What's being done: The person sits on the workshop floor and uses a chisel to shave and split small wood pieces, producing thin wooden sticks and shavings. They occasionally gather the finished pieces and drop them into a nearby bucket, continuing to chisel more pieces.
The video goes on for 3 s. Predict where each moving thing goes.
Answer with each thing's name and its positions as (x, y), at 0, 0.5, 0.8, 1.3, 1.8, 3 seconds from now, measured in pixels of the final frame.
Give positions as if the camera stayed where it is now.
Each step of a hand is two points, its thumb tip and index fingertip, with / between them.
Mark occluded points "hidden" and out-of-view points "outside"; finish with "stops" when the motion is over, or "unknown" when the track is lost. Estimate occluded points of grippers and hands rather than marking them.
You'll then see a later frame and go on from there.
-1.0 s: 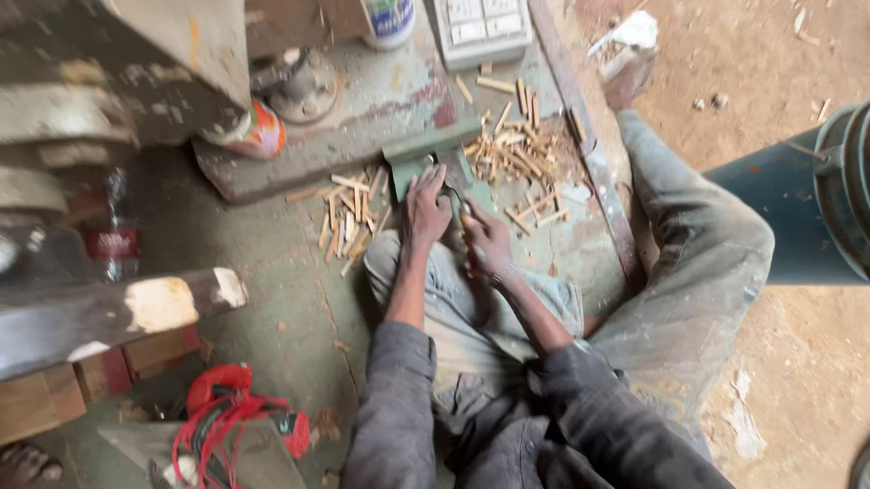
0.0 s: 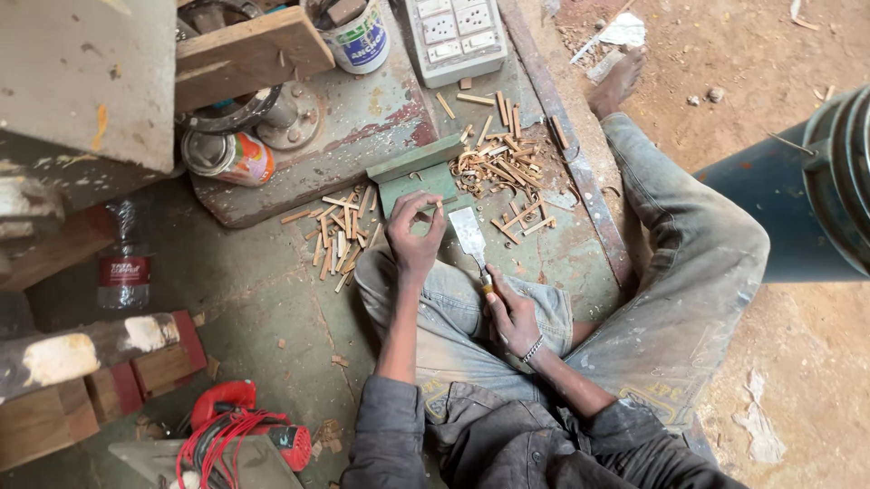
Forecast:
small wooden stick: (430, 200) (414, 203) (411, 190) (405, 193) (402, 191) (448, 182)
left hand: (439, 210)/(436, 198) (409, 202)/(399, 183) (403, 190)/(399, 188) (406, 199)/(396, 186) (403, 203)/(398, 186) (448, 186)/(442, 185)

